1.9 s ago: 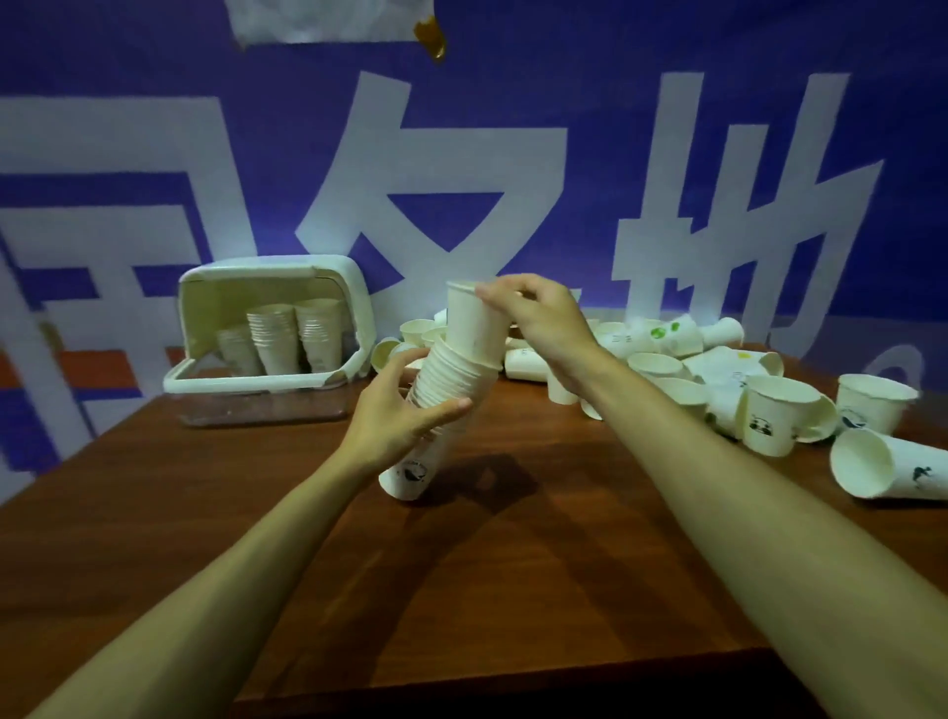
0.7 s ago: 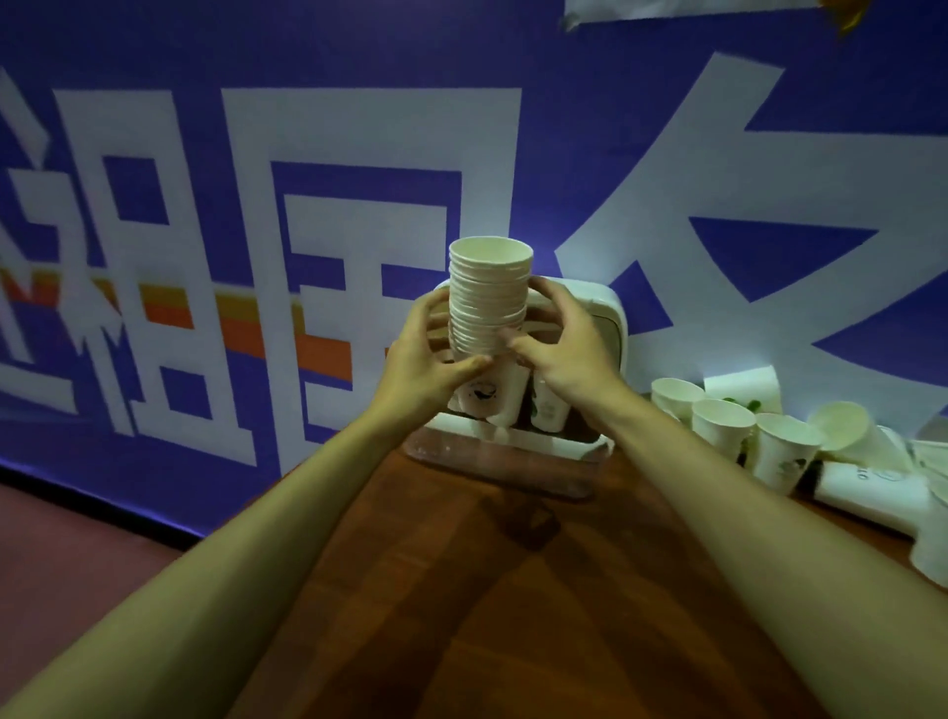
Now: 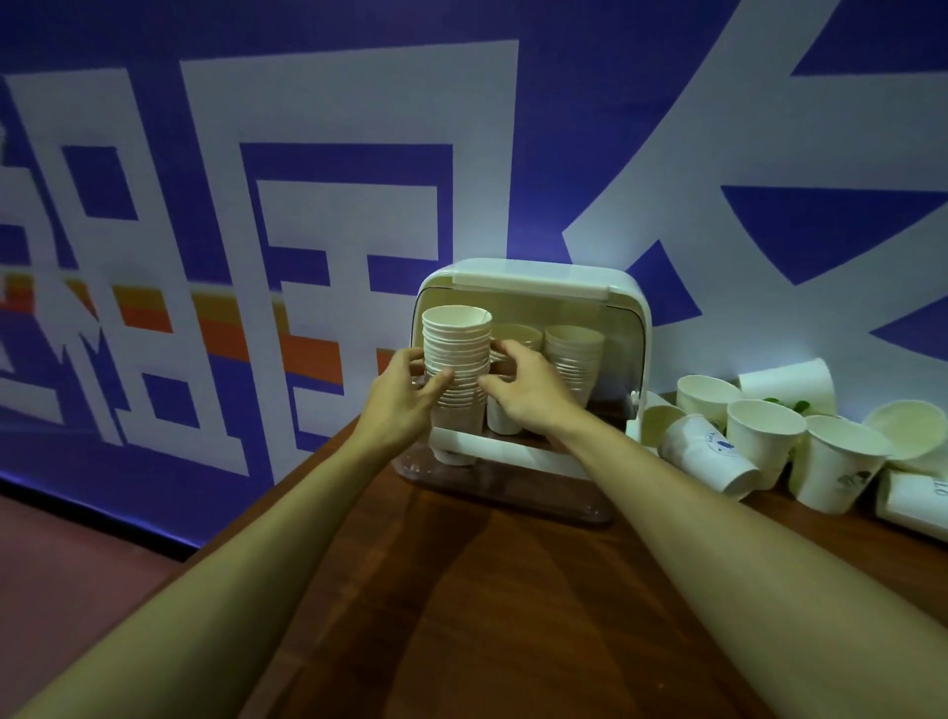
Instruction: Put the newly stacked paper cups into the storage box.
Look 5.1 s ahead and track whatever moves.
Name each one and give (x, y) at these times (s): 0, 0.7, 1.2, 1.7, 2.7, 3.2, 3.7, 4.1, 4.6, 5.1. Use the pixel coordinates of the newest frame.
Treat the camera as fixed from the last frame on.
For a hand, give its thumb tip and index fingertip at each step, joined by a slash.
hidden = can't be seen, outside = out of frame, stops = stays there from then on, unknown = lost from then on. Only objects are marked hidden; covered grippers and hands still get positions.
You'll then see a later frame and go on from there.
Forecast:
paper cup stack with blue-logo bottom cup: (709, 455) (709, 455) (709, 455) (705, 479) (741, 533) (751, 530) (747, 536) (745, 528) (706, 502) (726, 508)
white paper cup: (761, 440) (761, 440) (761, 440) (761, 440) (810, 440) (776, 483) hidden hidden hidden hidden
white paper cup with dark print: (837, 463) (837, 463) (837, 463) (837, 463) (837, 463) (835, 451) (806, 406) (768, 445) hidden hidden
paper cup with green globe print: (788, 390) (788, 390) (788, 390) (788, 390) (788, 390) (788, 390) (788, 390) (788, 390) (735, 521) (774, 399)
left hand: (453, 367)/(433, 346) (625, 439)/(647, 429) (715, 521)/(732, 500) (745, 487)/(679, 473) (815, 545)/(748, 469) (819, 536)/(751, 438) (804, 542)/(728, 464) (816, 541)/(712, 428) (751, 494)/(685, 419) (785, 533)/(699, 423)
right hand: (475, 374)/(481, 342) (736, 424)/(717, 415) (732, 481)/(768, 446) (753, 530)/(760, 493) (883, 415)/(869, 431) (841, 467)/(851, 411) (907, 402)/(888, 388) (831, 432)/(802, 413) (780, 561)/(755, 482) (885, 399)/(872, 387)

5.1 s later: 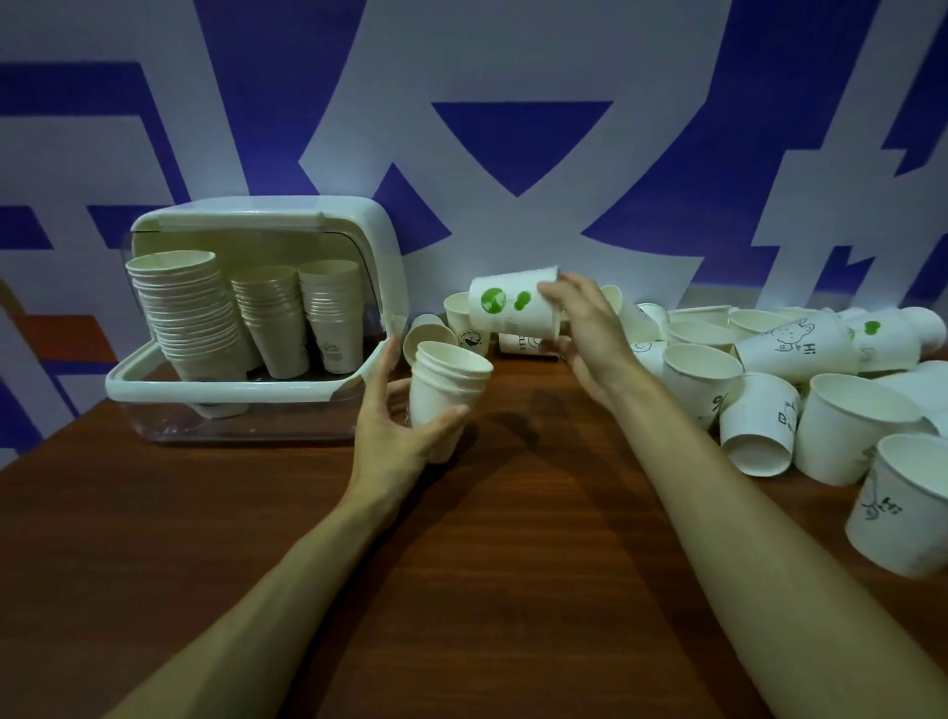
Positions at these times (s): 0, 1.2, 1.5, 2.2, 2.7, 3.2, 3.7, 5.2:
paper cup stack with blue-logo bottom cup: (444, 400) (422, 400) (441, 405) (443, 398) (447, 400) (439, 396) (436, 394) (572, 434)
white paper cup with dark logo: (427, 335) (445, 314) (480, 313) hidden hidden hidden hidden hidden
white paper cup with round emblem: (465, 320) hidden hidden (463, 314) (486, 278) hidden hidden hidden
paper cup with HELLO smiley: (526, 342) (526, 342) (526, 342) (526, 342) (526, 342) (526, 342) (497, 319) hidden
left hand: (465, 408)/(397, 330) (439, 393)/(410, 368) (469, 413)/(426, 361) (461, 402)/(418, 334) (471, 413)/(408, 348) (462, 397)/(423, 369) (463, 405)/(420, 360) (618, 426)/(564, 337)
right hand: (538, 284)/(543, 277) (464, 288)/(463, 290) (500, 290)/(495, 296) (445, 311)/(483, 288) (502, 246)/(495, 239) (492, 280)/(490, 289) (527, 308)/(533, 295) (671, 344)/(699, 317)

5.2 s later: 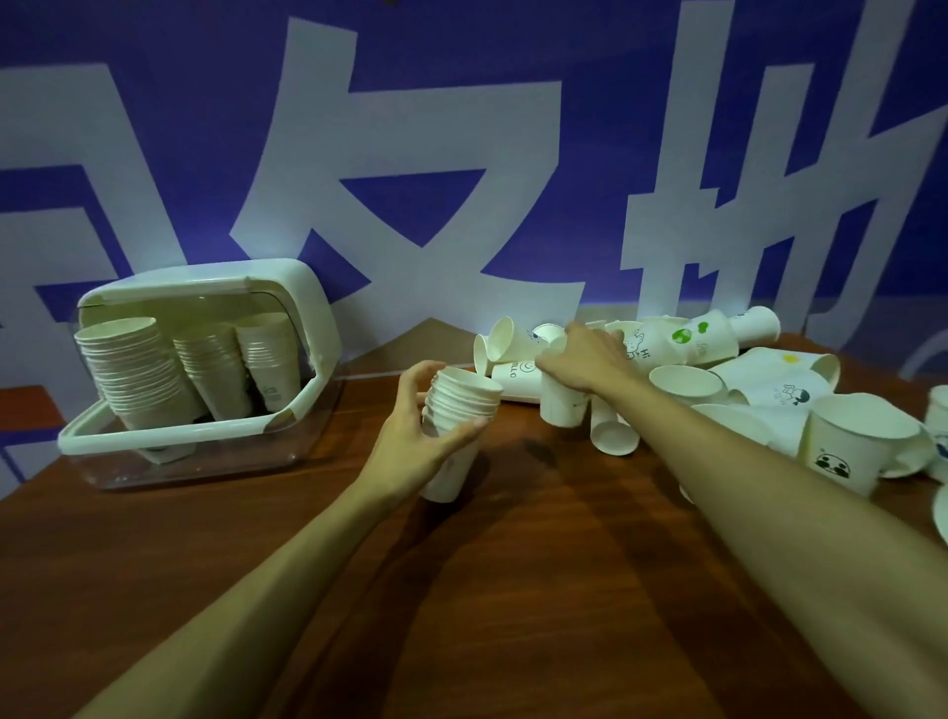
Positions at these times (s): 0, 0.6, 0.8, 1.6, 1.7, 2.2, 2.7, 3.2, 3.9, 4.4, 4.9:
paper cup stack with blue-logo bottom cup: (455, 433) (448, 438) (447, 432) (391, 411) (386, 407) (392, 429) (399, 411) (398, 417) (450, 444) (459, 437) (443, 468)
white paper cup with black lettering: (563, 393) (479, 353) (471, 382) hidden hidden hidden hidden hidden hidden hidden hidden
paper cup with HELLO smiley: (515, 381) (515, 381) (515, 381) (467, 334) (454, 353) hidden hidden hidden hidden hidden hidden
paper cup with purple print: hidden hidden hidden hidden hidden hidden (496, 368) (443, 302) hidden hidden hidden
paper cup with Best cartoon: (613, 426) (613, 426) (613, 426) (613, 426) (613, 426) (613, 426) (613, 426) (613, 426) (613, 426) (604, 451) (507, 350)
left hand: (485, 422)/(442, 358) (479, 426)/(401, 355) (480, 439)/(438, 348) (415, 449)/(380, 350) (410, 448)/(368, 346) (424, 418)/(379, 332) (426, 395)/(403, 340) (433, 415)/(367, 332) (480, 420)/(450, 356) (492, 424)/(450, 347) (487, 454)/(437, 364)
right hand: (541, 356)/(567, 332) (470, 328)/(477, 298) (449, 371)/(449, 353) (482, 303)/(505, 306) (461, 307)/(479, 313) (433, 354)/(440, 349) (489, 389)/(473, 350) (456, 284)/(457, 269) (560, 340)/(559, 330) (586, 404)/(578, 405) (539, 300)/(533, 297)

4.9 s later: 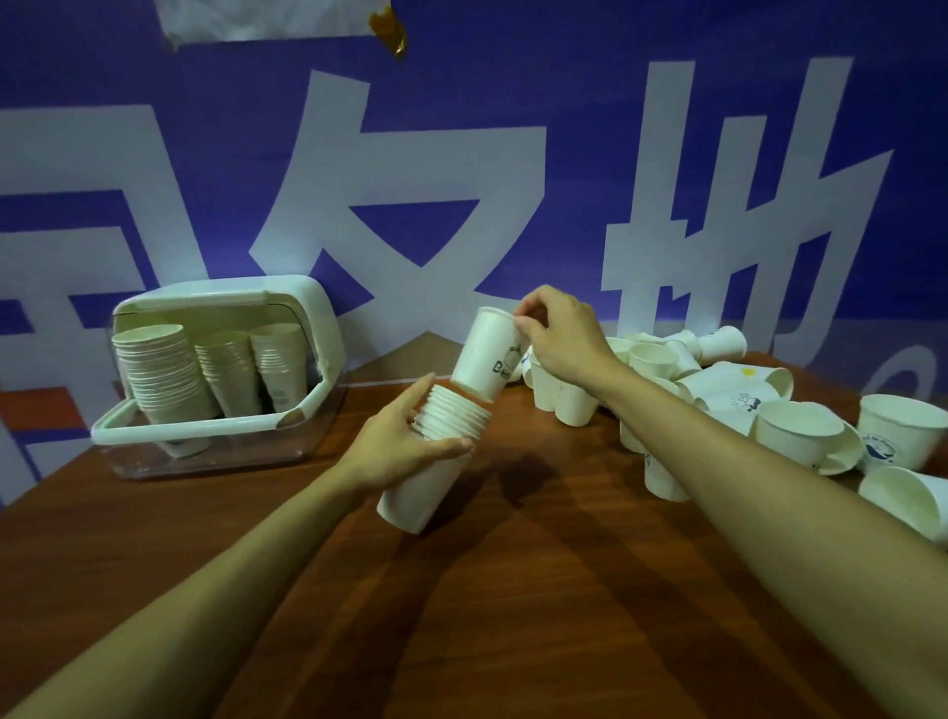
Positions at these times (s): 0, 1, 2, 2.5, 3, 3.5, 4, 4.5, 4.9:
paper cup stack with blue-logo bottom cup: (434, 455) (448, 426) (444, 415) (440, 400) (419, 411) (401, 402) (404, 376) (427, 379) (444, 384)
paper cup with cartoon and lettering: (545, 385) (545, 385) (545, 385) (546, 380) (463, 325) hidden hidden hidden hidden
paper cup with dark cartoon: (481, 364) (481, 364) (481, 364) (481, 364) (481, 364) (481, 364) (478, 365) (454, 330) hidden
left hand: (472, 442)/(431, 367) (475, 405)/(450, 351) (473, 415)/(449, 351) (461, 392)/(438, 352) (454, 412)/(421, 358) (429, 399)/(396, 354) (425, 372)/(395, 334) (447, 404)/(419, 351) (465, 383)/(430, 335)
right hand: (519, 313)/(514, 310) (541, 377)/(579, 346) (451, 336)/(443, 351) (527, 366)/(532, 352) (476, 293)/(460, 286) (422, 329)/(412, 334) (477, 381)/(474, 345) (459, 316)/(470, 311) (504, 327)/(516, 317)

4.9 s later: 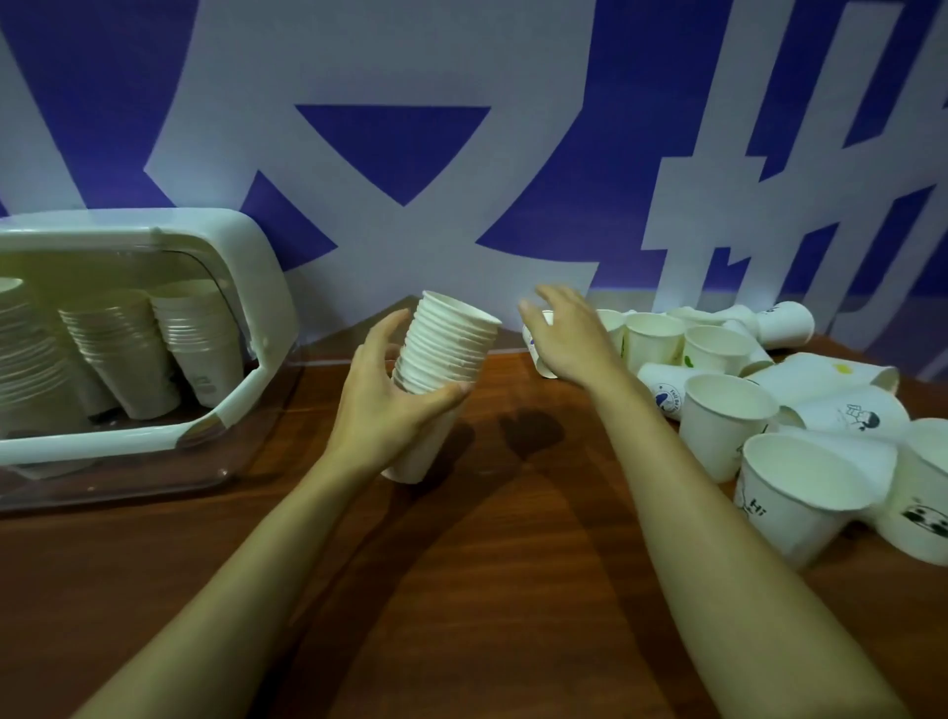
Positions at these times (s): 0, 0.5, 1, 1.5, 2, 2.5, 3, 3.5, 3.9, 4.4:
paper cup stack with blue-logo bottom cup: (438, 385) (430, 384) (393, 376) (370, 378) (352, 394) (372, 472) (515, 490) (530, 504) (479, 509) (180, 453)
paper cup with green globe print: (607, 331) (548, 329) (439, 291) hidden hidden hidden hidden hidden hidden hidden
paper cup with blue logo: (541, 347) (541, 347) (541, 347) (506, 349) (491, 267) (426, 336) hidden hidden hidden hidden
paper cup with Hi drawing: (795, 497) (795, 497) (795, 497) (795, 497) (795, 497) (795, 497) (824, 545) (791, 521) (619, 380) hidden
left hand: (469, 386)/(418, 309) (453, 390)/(421, 318) (425, 398)/(391, 314) (386, 373)/(350, 306) (376, 395)/(333, 322) (432, 508)/(370, 352) (570, 506)/(512, 384) (600, 521)/(539, 347) (568, 561)/(514, 364) (153, 469)/(81, 319)
right hand: (524, 298)/(538, 284) (562, 315)/(552, 307) (468, 282)/(458, 256) (498, 333)/(543, 324) (493, 265)/(500, 274) (418, 374)/(430, 267) (748, 504)/(751, 415) (736, 474)/(741, 433) (603, 300)/(581, 301) (143, 422)/(262, 274)

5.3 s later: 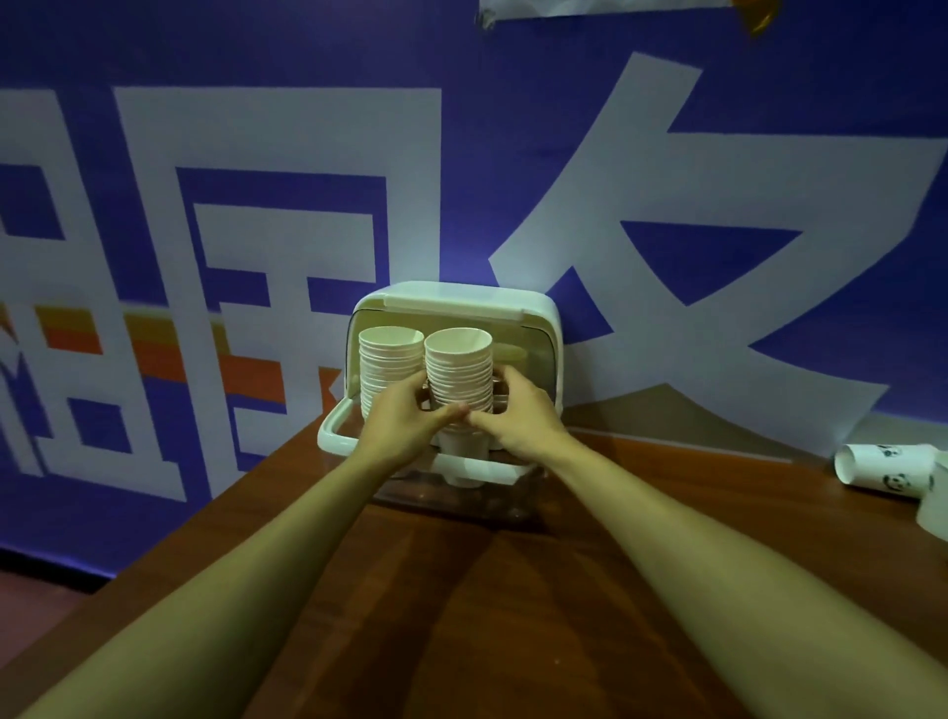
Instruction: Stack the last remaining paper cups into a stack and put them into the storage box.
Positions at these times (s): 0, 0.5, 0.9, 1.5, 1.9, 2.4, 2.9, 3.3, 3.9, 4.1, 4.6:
left hand: (468, 405)/(458, 376) (449, 401)/(440, 389) (536, 440)/(547, 416) outside outside outside outside outside outside outside outside
right hand: (460, 411)/(480, 362) (464, 402)/(487, 366) (629, 443)/(618, 409) outside outside outside outside outside outside outside outside

